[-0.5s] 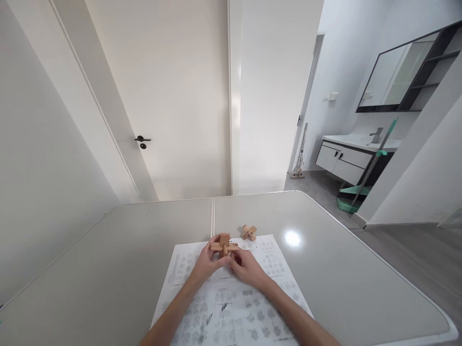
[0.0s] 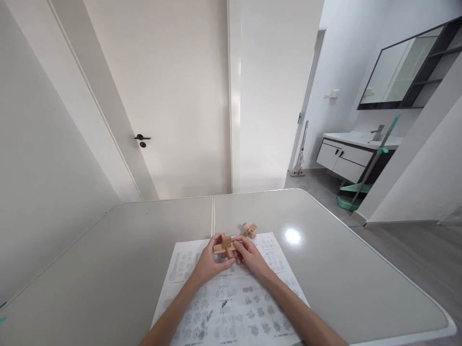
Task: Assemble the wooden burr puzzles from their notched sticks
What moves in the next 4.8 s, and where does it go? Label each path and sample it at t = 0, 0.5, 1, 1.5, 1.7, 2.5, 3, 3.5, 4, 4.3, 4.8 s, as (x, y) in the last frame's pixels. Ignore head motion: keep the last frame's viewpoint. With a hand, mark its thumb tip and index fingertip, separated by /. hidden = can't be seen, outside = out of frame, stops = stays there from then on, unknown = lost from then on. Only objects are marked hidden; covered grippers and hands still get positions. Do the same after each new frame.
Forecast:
dark wooden notched slat: (220, 248) (220, 251) (220, 252) (219, 252) (220, 252) (219, 252) (218, 252) (218, 251) (219, 249) (219, 247) (231, 244)

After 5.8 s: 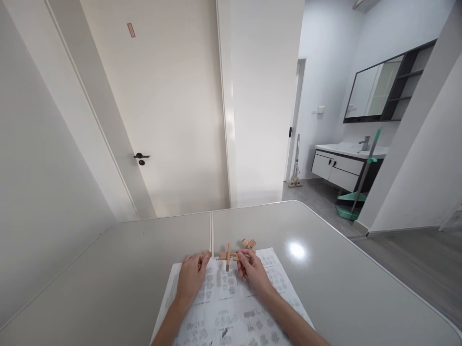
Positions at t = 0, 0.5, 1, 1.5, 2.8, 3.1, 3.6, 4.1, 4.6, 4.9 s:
dark wooden notched slat: hidden hidden hidden hidden (196, 254) (194, 256) (196, 267) (205, 273) (215, 280) (215, 280)
dark wooden notched slat: (228, 257) (226, 260) (224, 263) (224, 266) (204, 270) (204, 270) (207, 270) (207, 274) (219, 277) (219, 277)
dark wooden notched slat: (231, 256) (229, 259) (228, 262) (228, 264) (226, 268) (226, 269) (226, 271) (223, 279) stops
left hand: (209, 256)/(204, 270) (207, 258)/(200, 269) (225, 272)/(217, 245) (228, 283)/(222, 250) (205, 257)/(194, 243) (201, 261)/(191, 245) (196, 280)/(200, 255) (209, 294)/(216, 257) (225, 288)/(228, 261) (226, 287)/(228, 262)
right hand: (239, 251)/(237, 255) (237, 253)/(234, 257) (235, 255)/(232, 260) (235, 256)/(231, 261) (237, 256)/(233, 263) (237, 256)/(233, 263) (236, 257)/(232, 265) (232, 268)/(227, 263) (228, 280)/(224, 263) (229, 280)/(225, 266)

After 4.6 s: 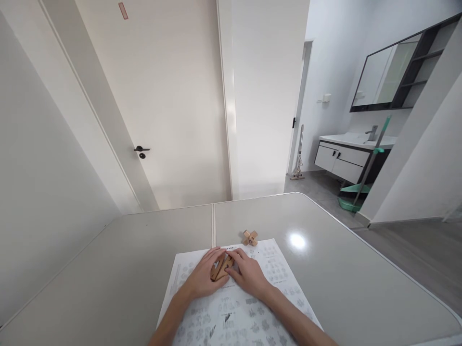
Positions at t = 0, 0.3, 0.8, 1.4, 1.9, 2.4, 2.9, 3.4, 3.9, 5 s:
dark wooden notched slat: (216, 269) (216, 269) (215, 266) hidden hidden hidden hidden (187, 262) stops
dark wooden notched slat: (220, 266) (220, 267) (220, 264) hidden hidden hidden hidden (196, 259) stops
dark wooden notched slat: (225, 267) (226, 266) (224, 261) (207, 254) (205, 252) stops
light wooden notched stick: (250, 237) (250, 237) (250, 237) (250, 237) (250, 237) (250, 237) (250, 238) (231, 248) (229, 260) (228, 257)
light wooden notched stick: hidden hidden hidden hidden hidden hidden hidden (227, 245) (224, 255) (225, 252)
left hand: (226, 276)/(228, 251) (226, 276)/(229, 252) (223, 270)/(227, 251) (209, 259)/(210, 244) (210, 257)/(206, 241) (206, 259)/(206, 243) (207, 253)/(208, 240) (218, 250)/(227, 243) (227, 262)/(236, 256) (232, 265)/(229, 250)
right hand: (228, 269)/(225, 253) (229, 269)/(225, 256) (231, 265)/(228, 256) (234, 264)/(229, 257) (235, 248)/(234, 251) (248, 235)/(242, 244) (248, 238)/(249, 243) (234, 253)/(237, 269) (231, 265)/(230, 278) (228, 261)/(230, 269)

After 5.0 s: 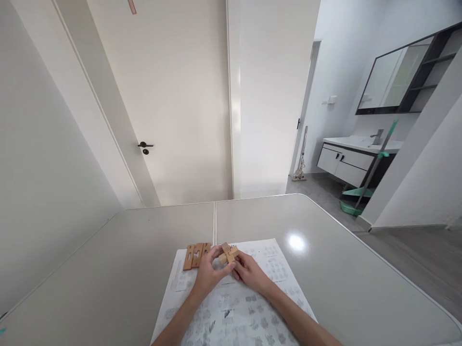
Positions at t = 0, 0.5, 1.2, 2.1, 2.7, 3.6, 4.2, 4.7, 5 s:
light wooden notched stick: (230, 255) (231, 254) (233, 254) (226, 264) (226, 264) (226, 264) (225, 262) (219, 256) (217, 256)
light wooden notched stick: (226, 250) (227, 250) (222, 246) (215, 243) (224, 248) (217, 254) (219, 263) (213, 258) (211, 256)
light wooden notched stick: hidden hidden (226, 250) (219, 246) (229, 251) (236, 244) (231, 257) (224, 258) (222, 257)
left hand: (233, 263)/(231, 248) (233, 262)/(230, 247) (227, 253)/(230, 244) (212, 242)/(221, 241) (227, 255)/(233, 244) (221, 263)/(220, 245) (223, 274)/(224, 255) (224, 269)/(218, 241) (221, 268)/(215, 239)
right hand: (230, 258)/(230, 266) (230, 258)/(229, 264) (230, 256)/(226, 258) (227, 273)/(220, 258) (229, 257)/(227, 258) (236, 248)/(236, 254) (234, 257)/(232, 261) (230, 265)/(223, 260) (231, 270)/(219, 258)

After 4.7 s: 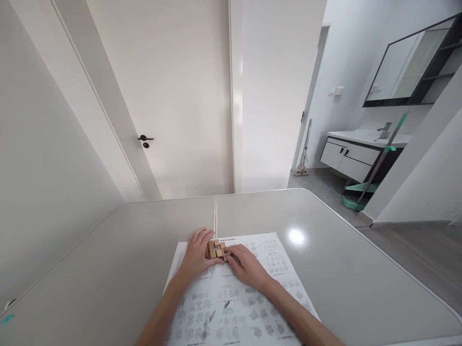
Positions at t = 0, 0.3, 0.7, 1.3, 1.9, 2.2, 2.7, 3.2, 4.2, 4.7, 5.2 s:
dark wooden notched slat: (186, 249) (186, 249) (186, 249) (186, 249) (186, 249) (186, 249) (187, 248) (190, 246) (190, 257) (203, 275) (229, 268)
dark wooden notched slat: hidden hidden hidden hidden hidden hidden (194, 252) (194, 248) (191, 264) (206, 284) (232, 275)
dark wooden notched slat: (205, 246) (205, 246) (205, 246) hidden hidden hidden (200, 253) (201, 252) (186, 278) (207, 299) (236, 290)
light wooden notched stick: (224, 251) (222, 249) (221, 249) (219, 250) (215, 251) (216, 246) stops
left hand: (223, 261)/(218, 233) (220, 260)/(215, 232) (217, 261)/(211, 234) (220, 261)/(220, 242) (220, 258)/(223, 241) (220, 256)/(219, 239) (191, 241)/(193, 235) (197, 247)/(189, 244) (191, 267)/(184, 263) (205, 291)/(202, 287) (231, 281)/(228, 281)
right hand: (230, 257)/(222, 253) (230, 262)/(219, 251) (231, 263)/(219, 251) (229, 267)/(217, 253) (235, 253)/(227, 252) stops

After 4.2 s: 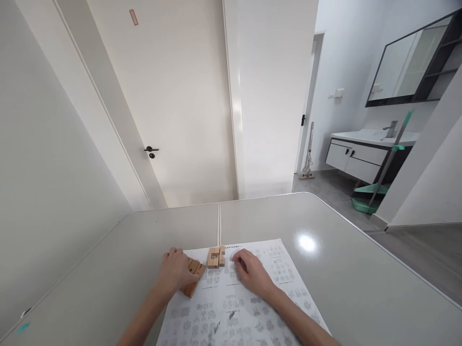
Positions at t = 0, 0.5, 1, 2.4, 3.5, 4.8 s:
dark wooden notched slat: (193, 265) (207, 283) (231, 276) (246, 262) (232, 249) (233, 248)
dark wooden notched slat: (196, 272) (212, 293) (237, 284) (251, 291) (244, 251) (243, 258)
dark wooden notched slat: (191, 286) (212, 308) (241, 299) (259, 300) (265, 263) (265, 263)
left hand: (196, 275)/(190, 271) (210, 301)/(208, 296) (236, 290)/(233, 290) (246, 265)/(244, 275) (233, 257)/(238, 254) (229, 261)/(234, 245)
right hand: (241, 263)/(234, 263) (241, 263)/(234, 263) (241, 261)/(234, 262) (260, 314)/(262, 303) (248, 251)/(249, 264) (240, 265)/(249, 280)

